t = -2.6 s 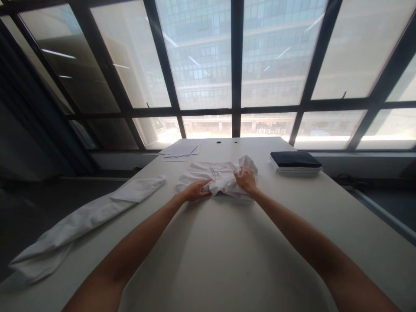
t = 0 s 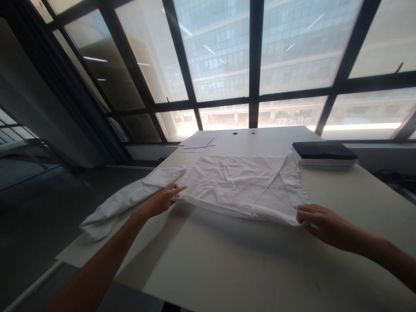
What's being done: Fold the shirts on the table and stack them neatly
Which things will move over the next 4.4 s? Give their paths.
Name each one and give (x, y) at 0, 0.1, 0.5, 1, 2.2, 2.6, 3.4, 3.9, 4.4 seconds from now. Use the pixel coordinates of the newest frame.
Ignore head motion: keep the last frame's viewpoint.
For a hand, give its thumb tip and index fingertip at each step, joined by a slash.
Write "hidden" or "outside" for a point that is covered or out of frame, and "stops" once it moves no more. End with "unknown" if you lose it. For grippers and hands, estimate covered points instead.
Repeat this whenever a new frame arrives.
white long-sleeved shirt: (239, 188) (239, 194) (238, 196) (237, 198) (242, 196) stops
left hand: (177, 199)/(186, 188) (176, 207)/(184, 190) (174, 212)/(177, 213) (177, 196)/(184, 196) (238, 195)/(241, 187) (237, 194)/(240, 186) (226, 174)/(224, 171) (224, 151)/(224, 149) (222, 164)/(225, 157)

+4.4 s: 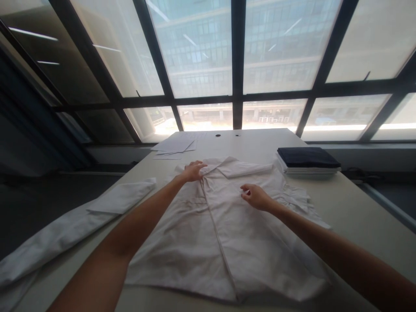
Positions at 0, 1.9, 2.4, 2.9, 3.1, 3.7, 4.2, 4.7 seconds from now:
white long-sleeved shirt: (224, 217) (227, 230) (225, 224) (222, 217) (221, 217) (223, 217) (222, 224) (219, 224)
left hand: (203, 175)/(206, 166) (168, 284)/(171, 271) (184, 204)/(184, 197) (199, 175)/(193, 163) (193, 180)/(191, 170) (212, 192)/(213, 182) (270, 283)/(284, 264) (274, 306)/(285, 261)
right hand: (243, 194)/(240, 189) (300, 293)/(291, 291) (287, 253)/(283, 235) (296, 258)/(287, 238) (302, 260)/(288, 240) (313, 277)/(303, 262) (260, 253)/(245, 225) (275, 241)/(273, 220)

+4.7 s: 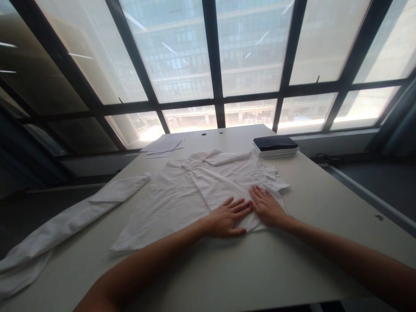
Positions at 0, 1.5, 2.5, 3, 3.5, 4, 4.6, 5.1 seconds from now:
left hand: (247, 235)/(255, 208) (253, 246)/(265, 224) (253, 249)/(264, 229) (251, 237)/(261, 225) (230, 201)/(233, 207) (212, 189)/(216, 200) (210, 189)/(214, 200) (216, 191)/(220, 198)
right hand: (250, 201)/(249, 189) (258, 180)/(257, 172) (266, 207)/(254, 195) (259, 201)/(252, 194) (244, 192)/(238, 185) (245, 198)/(238, 191) (246, 201)/(239, 191) (245, 197)/(242, 189)

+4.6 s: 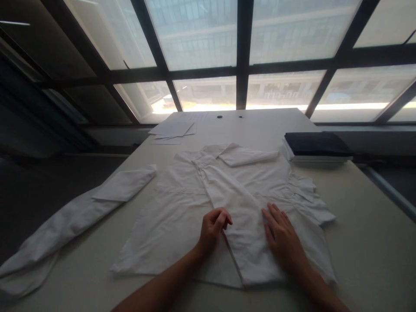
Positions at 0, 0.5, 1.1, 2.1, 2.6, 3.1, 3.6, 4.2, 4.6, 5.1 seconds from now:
left hand: (225, 213)/(229, 226) (232, 215)/(236, 223) (240, 227)/(245, 211) (233, 226)/(241, 219) (235, 234)/(238, 215) (233, 228)/(238, 214) (228, 219)/(229, 201) (227, 215)/(229, 199) (243, 203)/(242, 188) (227, 185)/(222, 173)
right hand: (268, 226)/(260, 210) (268, 221)/(263, 206) (264, 220)/(263, 204) (266, 220)/(263, 203) (246, 228)/(247, 209) (248, 227)/(247, 208) (249, 223)/(250, 205) (251, 224)/(251, 206) (255, 233)/(255, 213) (278, 243)/(279, 222)

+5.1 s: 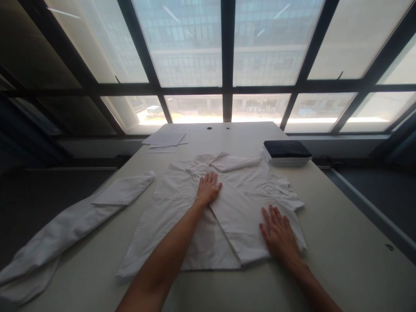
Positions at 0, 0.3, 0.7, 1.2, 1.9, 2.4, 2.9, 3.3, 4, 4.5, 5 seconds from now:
left hand: (220, 184)/(216, 175) (220, 183)/(215, 174) (219, 183)/(216, 174) (219, 183)/(216, 174) (191, 168)/(186, 164) (195, 157)/(192, 158) (197, 115)/(201, 117) (191, 172)/(193, 172) (199, 236)/(203, 231) (194, 211)/(193, 215) (224, 169)/(222, 165)
right hand: (263, 224)/(264, 209) (265, 225)/(269, 210) (254, 198)/(259, 188) (259, 182)/(264, 175) (259, 182)/(264, 174) (259, 182)/(263, 174) (259, 182)/(263, 175) (259, 182)/(263, 175) (258, 179)/(260, 173) (257, 181)/(259, 175) (252, 180)/(252, 172)

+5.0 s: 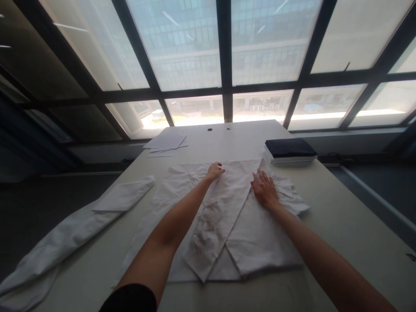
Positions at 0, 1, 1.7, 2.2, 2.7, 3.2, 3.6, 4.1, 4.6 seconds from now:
right hand: (253, 182)/(254, 173) (252, 183)/(254, 175) (253, 183)/(255, 174) (253, 183)/(256, 175) (254, 183)/(256, 175) (255, 182)/(257, 174) (238, 173)/(240, 166) (250, 163)/(257, 157) (253, 164)/(257, 157)

